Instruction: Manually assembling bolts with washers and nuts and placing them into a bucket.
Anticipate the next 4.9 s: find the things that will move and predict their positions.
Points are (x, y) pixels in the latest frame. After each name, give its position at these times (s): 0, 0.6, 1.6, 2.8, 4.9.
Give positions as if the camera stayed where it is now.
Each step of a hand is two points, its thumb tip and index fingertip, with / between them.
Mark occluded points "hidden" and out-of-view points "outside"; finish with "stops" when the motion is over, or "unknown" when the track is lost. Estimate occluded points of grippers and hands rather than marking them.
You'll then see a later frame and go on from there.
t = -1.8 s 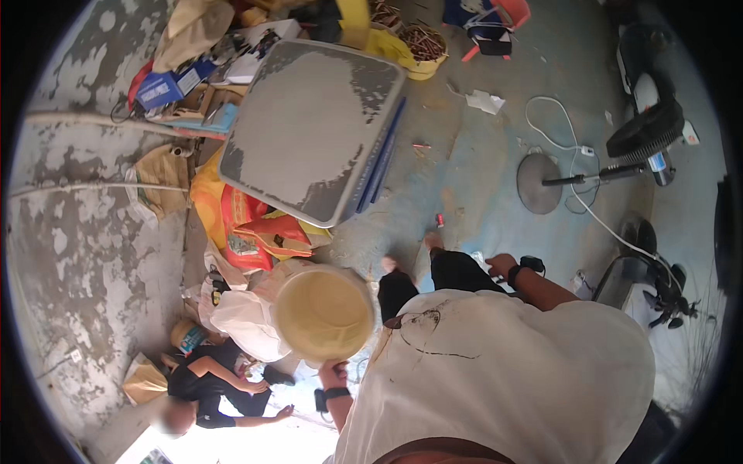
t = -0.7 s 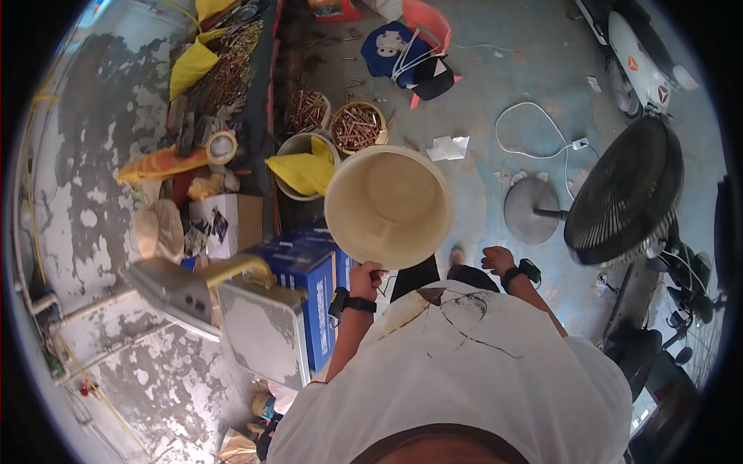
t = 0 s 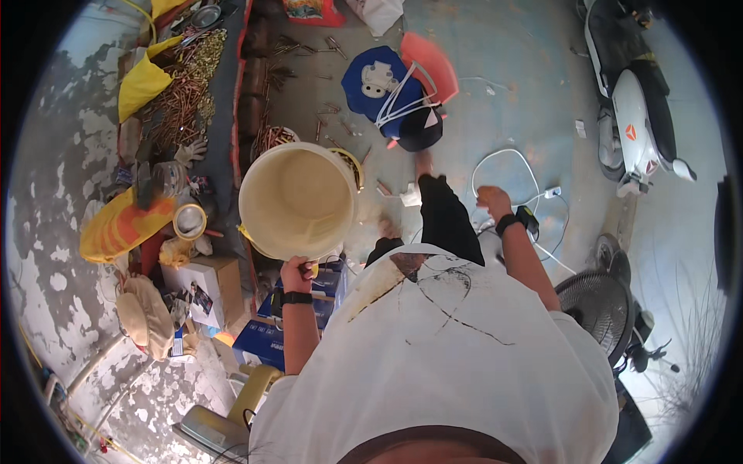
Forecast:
cream plastic bucket: (297, 202) (299, 133) (276, 84) (289, 81) (289, 81)
small pink chair with blue cushion: (401, 90) (405, 91) (395, 76) stops
left hand: (304, 257)/(301, 256) (321, 201)/(323, 201) (296, 111)/(299, 111) (303, 127)/(308, 128) (345, 108)/(344, 111)
right hand: (477, 194)/(477, 192) (449, 76)/(457, 74) (441, 74)/(442, 72) (455, 70)/(468, 61) (252, 28)/(253, 34)

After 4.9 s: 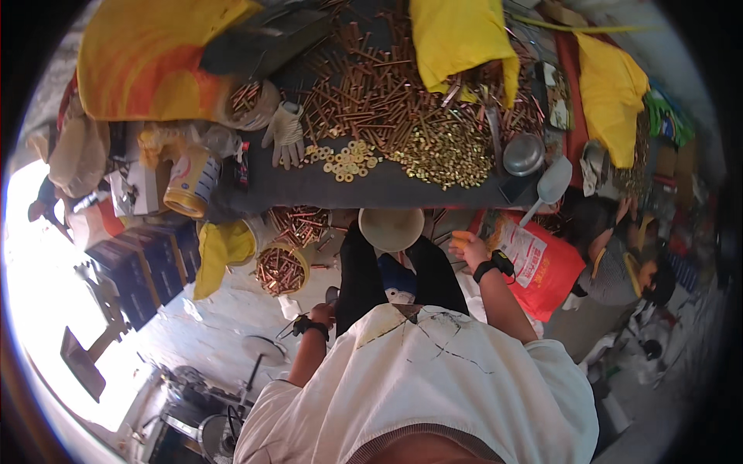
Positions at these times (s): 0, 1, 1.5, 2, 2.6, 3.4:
small pink chair with blue cushion: (397, 278) (368, 311) (364, 300) (398, 270) (408, 259) hidden
left hand: (335, 318)/(334, 312) (364, 307)/(358, 296) (370, 276)/(365, 277) (353, 249)/(350, 249) (325, 270)/(326, 266) (306, 324)/(306, 321)
right hand: (459, 239)/(452, 233) (450, 245)/(443, 231) (445, 245)/(441, 230) (449, 246)/(447, 236) (451, 257)/(453, 251) (451, 210)/(450, 203)

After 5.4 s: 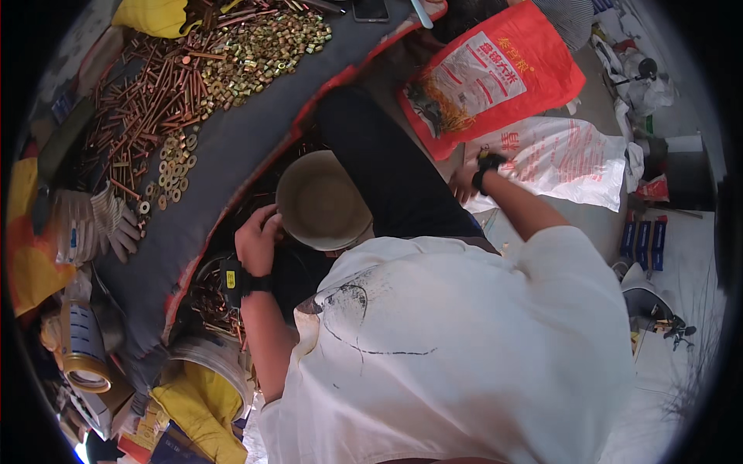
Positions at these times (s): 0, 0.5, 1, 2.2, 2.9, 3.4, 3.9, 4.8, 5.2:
left hand: (280, 214)/(279, 203) (283, 222)/(279, 210) (282, 223)/(279, 210) (282, 226)/(277, 215) (298, 236)/(292, 218) (280, 230)/(272, 217) (286, 226)/(281, 227) (191, 171)/(179, 165) (192, 121)/(177, 122)
right hand: (451, 191)/(451, 194) (423, 210)/(423, 205) (419, 209)/(419, 202) (558, 162)/(554, 160) (624, 151)/(621, 148) unknown

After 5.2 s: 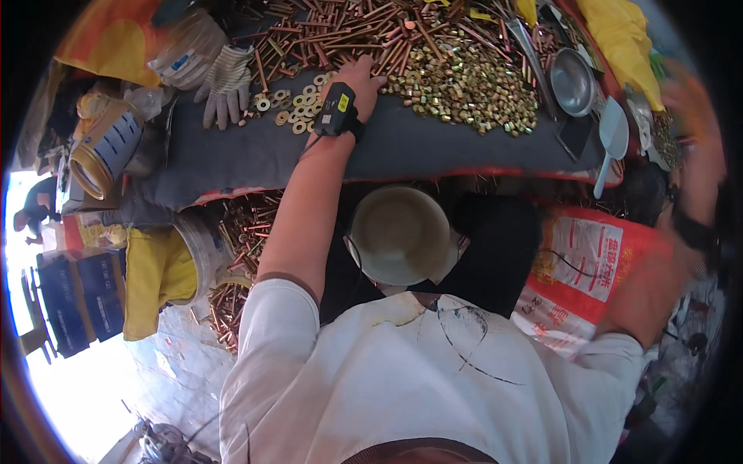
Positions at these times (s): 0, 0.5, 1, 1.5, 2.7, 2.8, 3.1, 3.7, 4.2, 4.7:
copper-colored bolt: hidden hidden hidden hidden (393, 82) (393, 80) (403, 76) (391, 66) (388, 65) (399, 80)
flat brass washer: hidden hidden hidden hidden (421, 69) (421, 68) (387, 82) (375, 74) (369, 72) hidden
copper-colored expansion sleeve: hidden hidden hidden hidden hidden hidden hidden (469, 34) (433, 54) (405, 77)
left hand: (375, 78)/(361, 63) (289, 90)/(284, 85) (354, 112)/(353, 96) (352, 87)/(342, 78) (378, 79)/(384, 84) (378, 80)/(384, 85) (379, 78)/(385, 84) (366, 71)/(371, 78) (361, 71)/(366, 76) (386, 82)/(390, 86)

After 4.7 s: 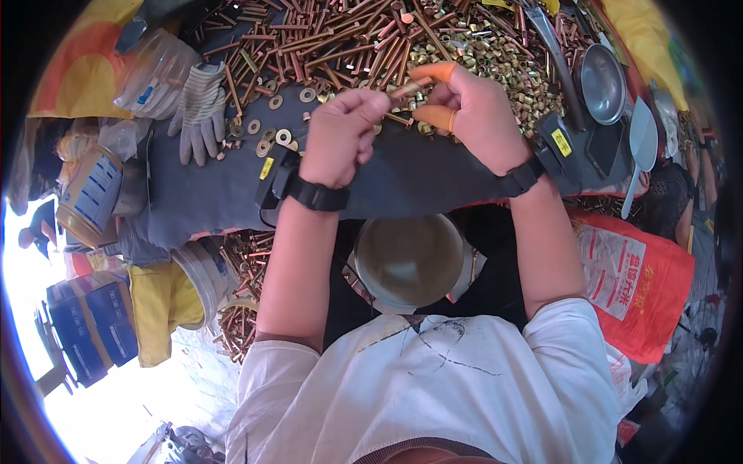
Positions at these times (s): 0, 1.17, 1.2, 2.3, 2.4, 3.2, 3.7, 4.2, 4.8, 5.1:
copper-colored bolt: (398, 94) (399, 103) (399, 103) (404, 103) (405, 105) (411, 106) (405, 104) (411, 113) (414, 112) (423, 119)
copper-colored expansion sleeve: (406, 89) (405, 102) (405, 102) (407, 103) (408, 104) (416, 105) (410, 103) (413, 111) (417, 111) (425, 119)
brass nut: hidden (427, 96) (427, 96) (436, 95) (434, 99) (440, 97) (436, 95) (435, 109) (439, 106) (449, 116)
left hand: (382, 98)/(388, 101) (386, 101)/(386, 109) (387, 102)/(387, 109) (388, 104)/(386, 113) (387, 106)/(385, 112) (396, 108)/(393, 116) (393, 107)/(387, 115) (394, 111)/(391, 119) (393, 112)/(394, 118) (399, 117)/(400, 126)
right hand: (420, 116)/(421, 95) (433, 102)/(431, 85) (434, 101)/(431, 86) (436, 102)/(435, 90) (439, 109)/(437, 94) (444, 103)/(440, 88) (437, 100)/(436, 91) (436, 107)/(433, 94) (456, 86)/(440, 85) (495, 77)/(451, 100)

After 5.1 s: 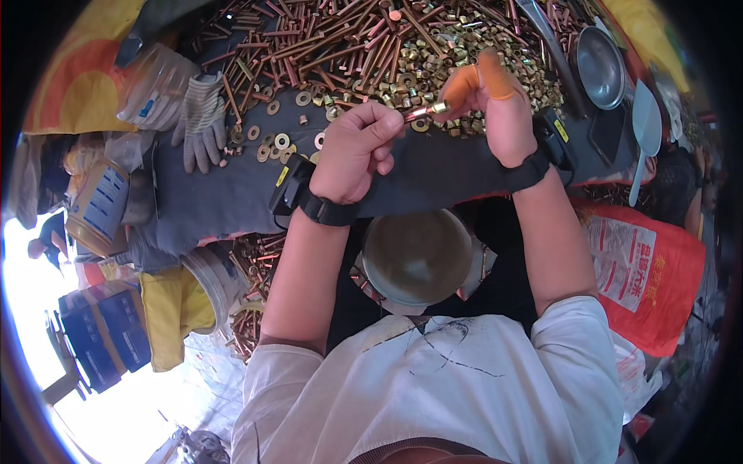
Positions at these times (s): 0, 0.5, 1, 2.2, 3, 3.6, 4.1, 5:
copper-colored bolt: (414, 114) (412, 120) hidden hidden (391, 230) (391, 230) (391, 230) hidden
copper-colored bolt: hidden hidden hidden (412, 84) (396, 76) (405, 105) (380, 85) (404, 105)
flat brass washer: hidden hidden hidden (443, 61) (379, 87) hidden hidden hidden
copper-colored expansion sleeve: hidden hidden hidden hidden (481, 27) (414, 101) (381, 84) (408, 104)
brass nut: hidden hidden hidden hidden hidden hidden (412, 91) (433, 94)
left hand: (390, 113)/(393, 122) (393, 118)/(395, 126) (380, 121)/(391, 109) (385, 104)/(396, 89) (369, 96)/(379, 93) (381, 94)/(398, 88) (357, 96)/(361, 100) (384, 106)/(385, 115)
right hand: (482, 65)/(440, 92) (440, 96)/(444, 95) (419, 116)/(420, 111) (452, 73)/(453, 58) (494, 12)/(490, 11) (405, 109)/(408, 90) (420, 96)/(418, 83) (437, 98)/(439, 81)

